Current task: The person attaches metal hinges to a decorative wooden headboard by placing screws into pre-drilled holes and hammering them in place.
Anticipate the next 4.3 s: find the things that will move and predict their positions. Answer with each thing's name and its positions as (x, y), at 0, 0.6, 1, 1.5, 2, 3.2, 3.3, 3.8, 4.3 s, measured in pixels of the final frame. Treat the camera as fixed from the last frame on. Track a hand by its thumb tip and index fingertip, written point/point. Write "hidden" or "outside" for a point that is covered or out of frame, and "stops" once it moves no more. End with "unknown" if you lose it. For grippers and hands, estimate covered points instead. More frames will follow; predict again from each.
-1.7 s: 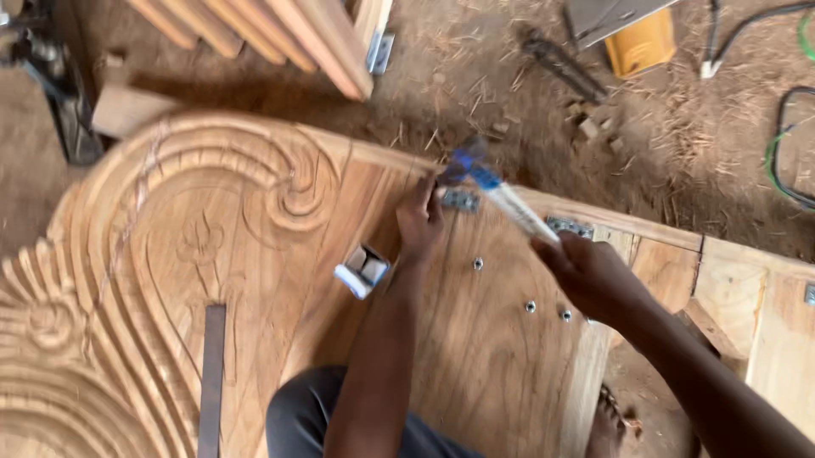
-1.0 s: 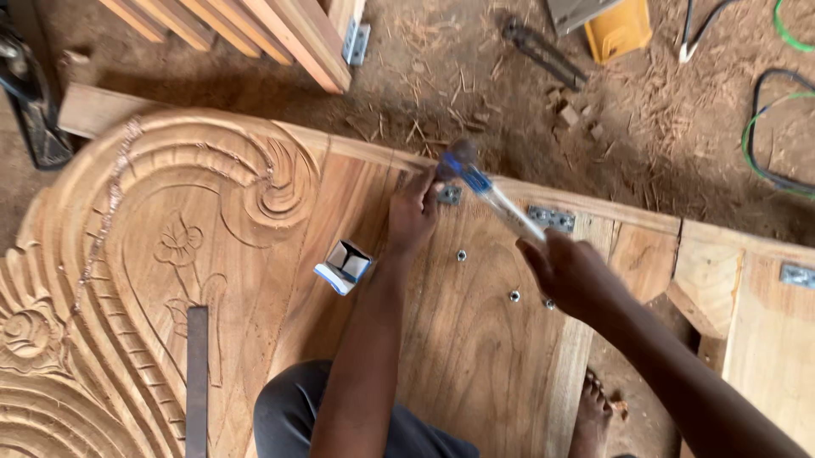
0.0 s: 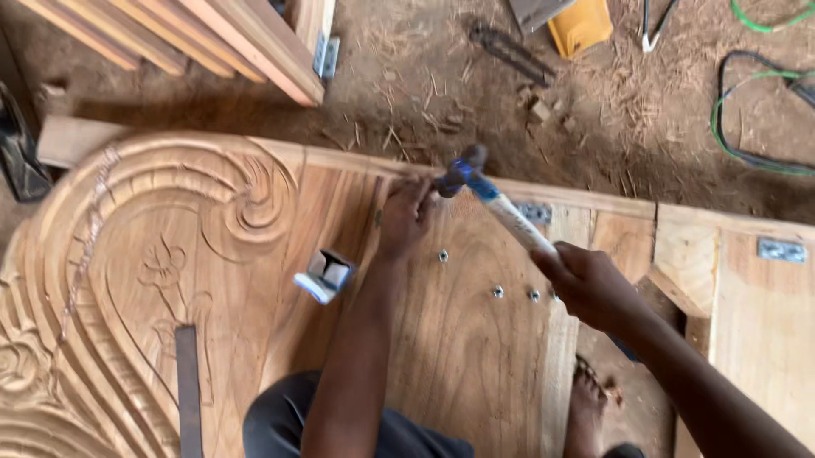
blue and white ball-peen hammer: (512, 220) (529, 374) stops
short dark metal punch: (433, 186) (443, 300) (450, 311) (460, 325) stops
small steel nut: (534, 294) (534, 294) (535, 296) (518, 206) stops
small steel nut: (555, 295) (555, 295) (552, 262) (542, 208) stops
left hand: (431, 192)/(430, 170) (448, 307)/(437, 294) (537, 298)/(536, 285) (522, 216)/(518, 203) (522, 207)/(517, 195) (518, 204)/(517, 195) (519, 206)/(517, 197) (514, 205)/(517, 196) (521, 209)/(515, 198)
right hand: (538, 261)/(552, 287) (551, 367)/(553, 359) (552, 262)/(550, 258) (546, 215)/(542, 207) (547, 213)/(544, 207) (543, 208)/(536, 203) (541, 206)/(535, 204) (549, 205)/(544, 197) (539, 212)/(539, 204)

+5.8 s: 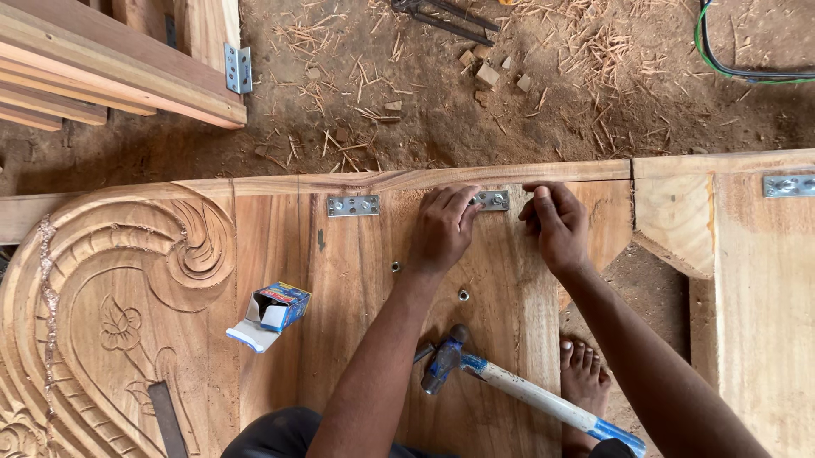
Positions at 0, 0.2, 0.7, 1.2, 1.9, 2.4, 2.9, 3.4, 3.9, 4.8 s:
left hand: (479, 205)/(476, 189) (471, 206)/(475, 190) (475, 207)/(472, 172) (464, 206)/(474, 169) (461, 203)/(457, 172) (430, 205)/(436, 177) (447, 207)/(452, 182) (468, 204)/(477, 181) (447, 241)/(442, 213) (386, 220)/(380, 209)
right hand: (541, 190)/(525, 189) (533, 195)/(523, 193) (525, 199)/(523, 188) (520, 211)/(516, 188) (533, 202)/(527, 184) (497, 223)/(501, 184) (503, 204)/(500, 181) (504, 203)/(503, 191) (489, 244)/(486, 232) (467, 286)/(469, 278)

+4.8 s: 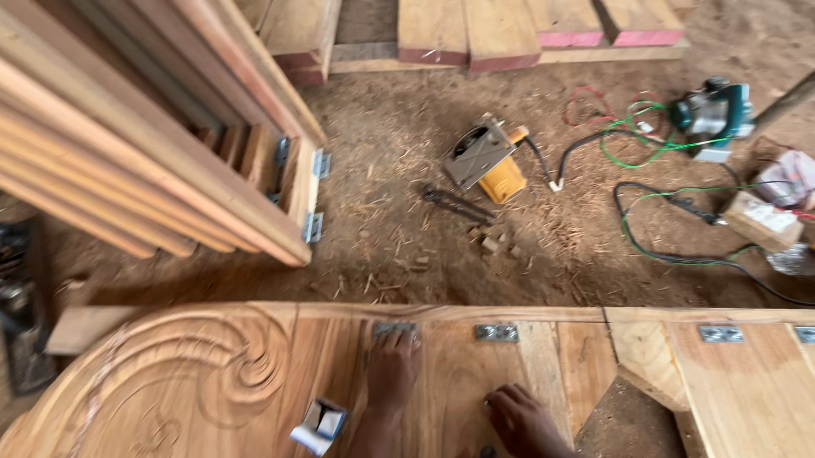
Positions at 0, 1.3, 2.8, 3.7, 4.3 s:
small steel nut: (486, 402) (485, 385) (482, 359) (386, 310) (385, 315)
left hand: (417, 342)/(412, 333) (408, 324)/(412, 303) (396, 329)/(387, 301) (387, 334)/(384, 307) (387, 338)/(378, 310)
right hand: (488, 412)/(488, 403) (481, 396)/(485, 384) (494, 374)/(485, 360) (398, 322)/(394, 308) (398, 330)/(397, 318)

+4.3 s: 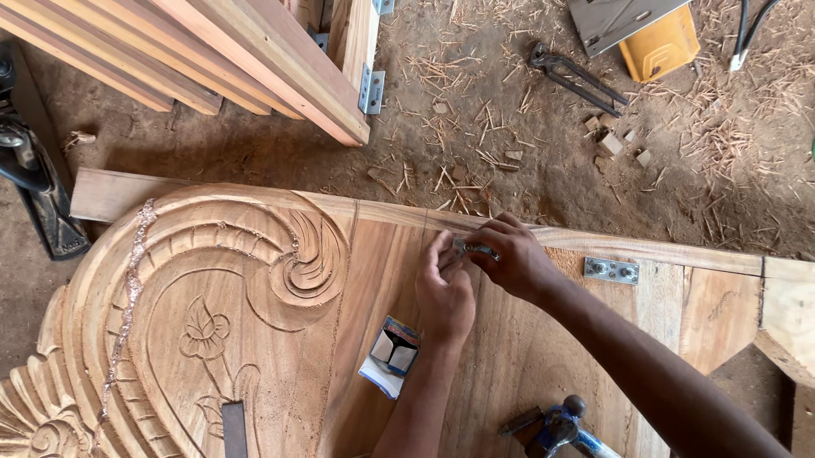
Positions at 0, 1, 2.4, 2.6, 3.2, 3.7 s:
small steel nut: (456, 244) hidden (457, 224) (457, 224) hidden hidden
small steel nut: (463, 247) hidden (480, 230) (485, 229) (488, 230) hidden
left hand: (458, 272)/(447, 233) (464, 256)/(452, 214) (456, 231)/(446, 207) (456, 233)/(447, 209) (452, 240)/(461, 210) (461, 234)/(461, 206)
right hand: (467, 259)/(468, 245) (492, 234)/(484, 217) (494, 232)/(497, 218) (496, 236)/(498, 216) (488, 234)/(486, 226) (490, 235)/(475, 231)

